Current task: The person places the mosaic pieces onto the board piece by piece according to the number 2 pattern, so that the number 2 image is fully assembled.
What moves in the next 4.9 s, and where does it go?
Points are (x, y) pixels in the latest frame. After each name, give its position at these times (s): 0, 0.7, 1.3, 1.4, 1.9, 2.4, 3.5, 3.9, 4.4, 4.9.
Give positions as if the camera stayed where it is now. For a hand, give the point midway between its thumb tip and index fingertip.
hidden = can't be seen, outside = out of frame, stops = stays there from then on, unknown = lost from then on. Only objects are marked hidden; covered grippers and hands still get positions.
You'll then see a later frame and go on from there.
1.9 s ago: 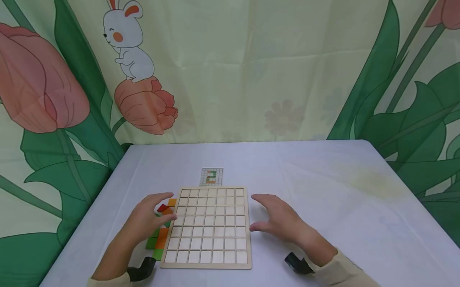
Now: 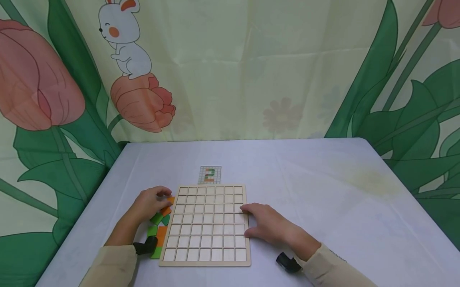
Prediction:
yellow-orange square tile: (170, 200) (171, 198) (169, 197) (167, 194) (173, 193) (185, 196) (196, 198) (198, 199) stops
left hand: (173, 200) (173, 199) (170, 198) (169, 196) (174, 195) (186, 196) (199, 199) stops

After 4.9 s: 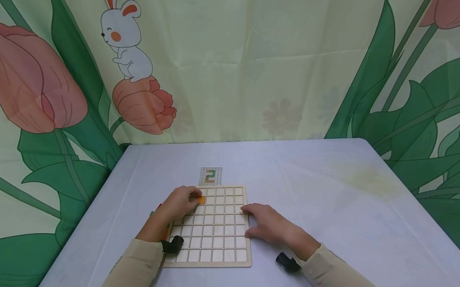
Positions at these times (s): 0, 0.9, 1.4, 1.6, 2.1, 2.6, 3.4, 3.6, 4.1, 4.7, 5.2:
left hand: (202, 200) (202, 199) (199, 194) (193, 191) (181, 193) (172, 197) (169, 210) stops

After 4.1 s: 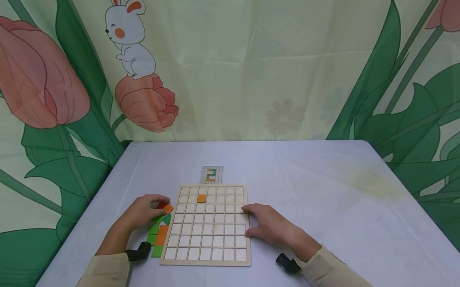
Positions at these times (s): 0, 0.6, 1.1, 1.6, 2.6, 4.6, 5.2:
orange square tile: (168, 209) (169, 206) (170, 205) (170, 203) (185, 199) (209, 198) (209, 198)
left hand: (170, 208) (170, 208) (172, 205) (172, 204) (186, 200) (212, 199) (212, 199)

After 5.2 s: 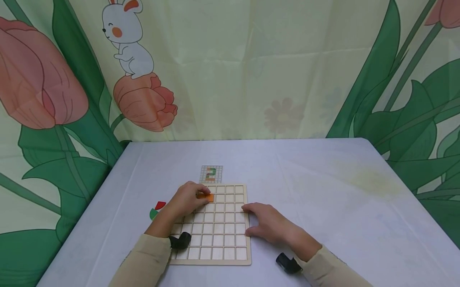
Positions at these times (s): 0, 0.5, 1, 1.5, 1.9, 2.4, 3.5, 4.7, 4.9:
left hand: (212, 199) (213, 200) (214, 200) (205, 197) (192, 198) (179, 198) (161, 203) (164, 204) (165, 204)

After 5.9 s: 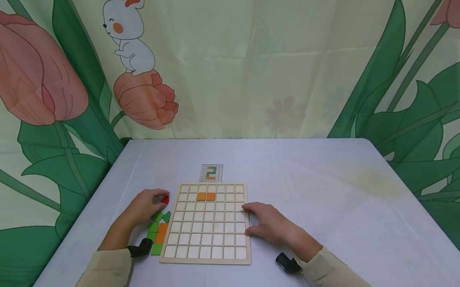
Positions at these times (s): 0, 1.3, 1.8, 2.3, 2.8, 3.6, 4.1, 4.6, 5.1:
red quarter-circle tile: (165, 199) (166, 198) (174, 195) (188, 192) (200, 194) (211, 195) (215, 195) (218, 197) (218, 197)
left hand: (169, 201) (169, 200) (179, 195) (193, 193) (205, 194) (217, 195) (220, 195) stops

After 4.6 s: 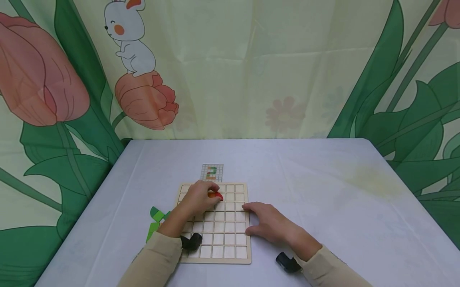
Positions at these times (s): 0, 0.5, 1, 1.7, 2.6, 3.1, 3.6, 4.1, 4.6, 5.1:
left hand: (223, 195) (222, 195) (222, 196) (218, 194) (189, 189) (178, 190) (169, 199) (159, 208) (157, 212) (160, 214)

